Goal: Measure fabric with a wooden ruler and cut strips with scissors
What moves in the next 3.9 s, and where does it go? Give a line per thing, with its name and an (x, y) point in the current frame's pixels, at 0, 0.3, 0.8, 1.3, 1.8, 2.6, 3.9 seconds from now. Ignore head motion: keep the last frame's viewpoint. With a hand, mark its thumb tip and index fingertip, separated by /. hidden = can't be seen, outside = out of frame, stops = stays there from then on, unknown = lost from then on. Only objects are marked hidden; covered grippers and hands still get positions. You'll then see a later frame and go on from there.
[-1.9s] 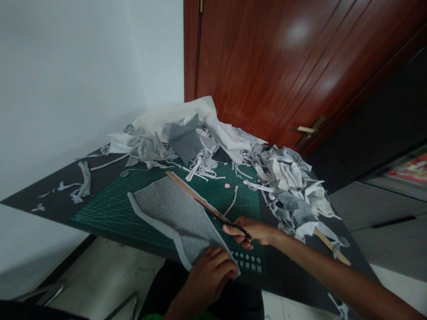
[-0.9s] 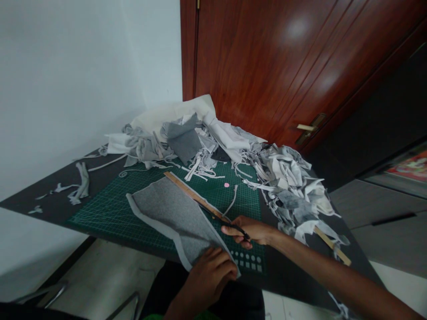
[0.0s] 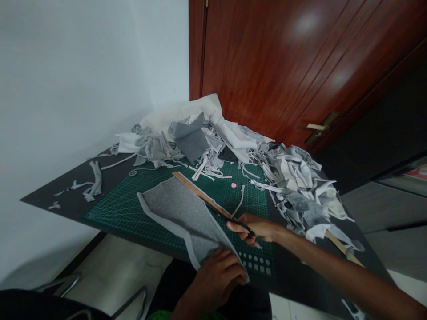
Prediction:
black scissors: (228, 219) (224, 216) (224, 215) (223, 214) (224, 215) (220, 209) (219, 210)
left hand: (244, 279)/(243, 284) (244, 280)/(243, 284) (243, 281)/(242, 284) (242, 282)/(242, 285) (242, 285)/(242, 289) (243, 291)/(244, 296) (245, 287)/(242, 284)
right hand: (227, 225)/(243, 232) (223, 222)/(237, 228) (221, 222)/(237, 228) (221, 223)/(237, 229) (221, 223)/(235, 228) (214, 216)/(233, 223) (217, 219)/(234, 222)

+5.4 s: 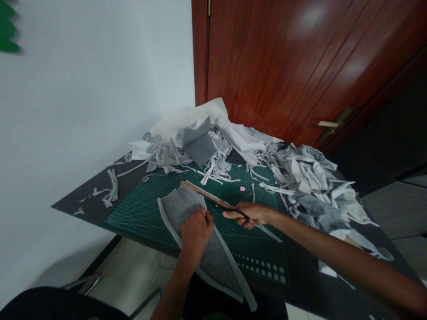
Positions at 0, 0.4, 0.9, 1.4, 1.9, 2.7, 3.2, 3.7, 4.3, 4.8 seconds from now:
grey fabric piece: (207, 247) (203, 240) (202, 239) (202, 239) (203, 241) (207, 245) (206, 246) (206, 245) (204, 244) (200, 238)
left hand: (207, 213)/(205, 216) (195, 197)/(188, 189) (194, 198)/(186, 186) (194, 199)/(187, 186) (194, 198)/(186, 186) (203, 207)/(203, 207) (202, 206)/(202, 205) (201, 207)/(202, 206) (197, 205)/(197, 204) (192, 195)/(187, 180)
right hand: (223, 214)/(239, 217) (223, 215)/(238, 215) (224, 216)/(230, 220) (222, 216)/(234, 221) (221, 222)/(234, 222) (214, 212)/(232, 215) (213, 211)/(229, 212) (214, 212)/(229, 211) (215, 211)/(229, 212) (214, 206)/(227, 210)

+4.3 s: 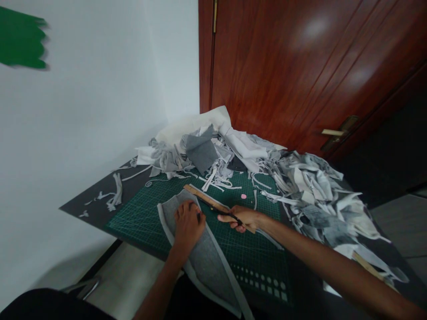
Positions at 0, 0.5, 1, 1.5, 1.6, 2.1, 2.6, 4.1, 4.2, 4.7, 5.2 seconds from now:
black scissors: (219, 212) (218, 208) (219, 208) (214, 205) (212, 205) (212, 205) (212, 206) (209, 200) stops
left hand: (198, 211)/(198, 210) (193, 201)/(189, 185) (194, 204)/(187, 186) (194, 204)/(188, 186) (194, 204)/(187, 186) (193, 204)/(184, 191) stops
right hand: (215, 218)/(229, 219) (214, 213)/(227, 218) (215, 212)/(228, 218) (209, 207)/(221, 216) (208, 206)/(220, 216) (207, 208)/(221, 214) (207, 210)/(221, 213) (202, 206)/(218, 207) (202, 207)/(218, 207) (204, 208)/(218, 208) (206, 209)/(216, 209)

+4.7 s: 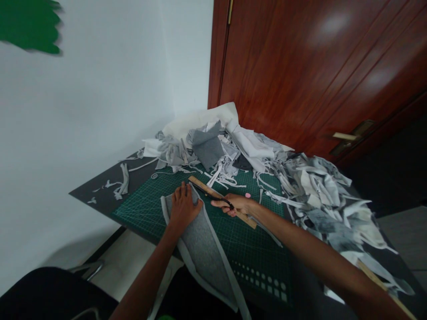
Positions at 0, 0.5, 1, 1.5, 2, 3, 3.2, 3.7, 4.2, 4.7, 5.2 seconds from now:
black scissors: (213, 197) (214, 198) (246, 187) (271, 195) (272, 193) (280, 194) stops
grey fabric piece: (202, 244) (202, 243) (201, 241) (200, 235) (200, 232) (221, 243) (236, 261) (239, 236) (235, 233) (231, 236) (240, 166)
left hand: (198, 200)/(188, 185) (198, 199)/(188, 185) (197, 198)/(189, 185) (200, 197)/(188, 184) (201, 196)/(193, 181) (208, 208)/(206, 208) (212, 236)/(213, 230) (222, 208)/(226, 200) (226, 244)/(235, 235) (219, 230)/(227, 222) (228, 170)/(234, 156)
right hand: (209, 204)/(222, 205) (211, 205)/(219, 206) (244, 201)/(254, 209) (279, 211)/(283, 211) (274, 207)/(273, 203) (269, 271)/(271, 264) (296, 293)/(296, 293) (307, 257)/(305, 250) (265, 259)/(266, 242) (269, 257)/(262, 247) (304, 190)/(302, 176)

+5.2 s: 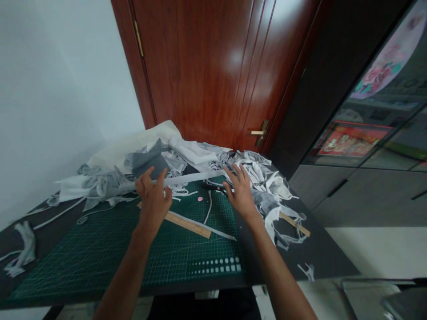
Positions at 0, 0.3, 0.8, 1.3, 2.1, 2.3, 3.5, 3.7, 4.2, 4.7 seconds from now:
grey fabric piece: (187, 179) (173, 187) stops
wooden ruler: (177, 220) (173, 219) (174, 210) (172, 208) (173, 208) (173, 208) (173, 208) (173, 208) (171, 207) (182, 206)
thin grey fabric strip: (191, 221) (183, 218) (188, 206) (185, 202) stops
small white fabric piece: hidden (248, 186) (249, 175) (249, 157) (202, 226) (201, 229) (194, 240) (192, 240) (193, 242) (200, 240)
left hand: (166, 186)/(169, 172) (194, 234)/(202, 223) (205, 225)/(207, 211) (203, 221)/(205, 207) (199, 218)/(201, 222) (199, 214)/(206, 216) (183, 232)/(181, 219) (179, 233)/(178, 216) (184, 255)/(195, 242) (189, 254)/(203, 240)
right hand: (230, 182)/(227, 171) (247, 189)/(249, 182) (246, 184)/(245, 182) (256, 155)/(253, 157) (234, 212)/(233, 205) (211, 235)/(210, 213) (220, 227)/(217, 219) (211, 219)/(205, 217) (200, 206)/(199, 197) (210, 209)/(208, 207)

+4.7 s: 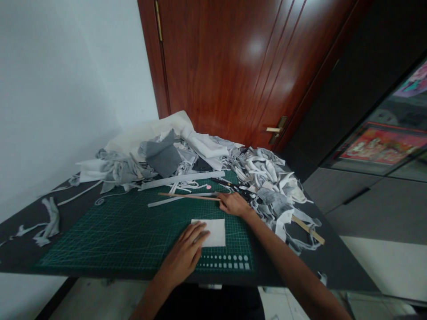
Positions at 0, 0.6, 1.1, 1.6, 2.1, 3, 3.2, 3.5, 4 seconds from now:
wooden ruler: (193, 197) (198, 234) (206, 226) stops
left hand: (198, 245)/(212, 233) (196, 241)/(205, 231) (197, 238)/(205, 227) (198, 236)/(204, 228) (203, 242)/(206, 230) (203, 242)/(204, 227) stops
right hand: (220, 203)/(218, 201) (228, 237)/(227, 230) (235, 234)/(232, 228) (236, 232)/(233, 226) (237, 232)/(233, 225) (237, 232)/(233, 226) (236, 233)/(233, 226) (228, 208)/(226, 210) (209, 187)/(208, 187)

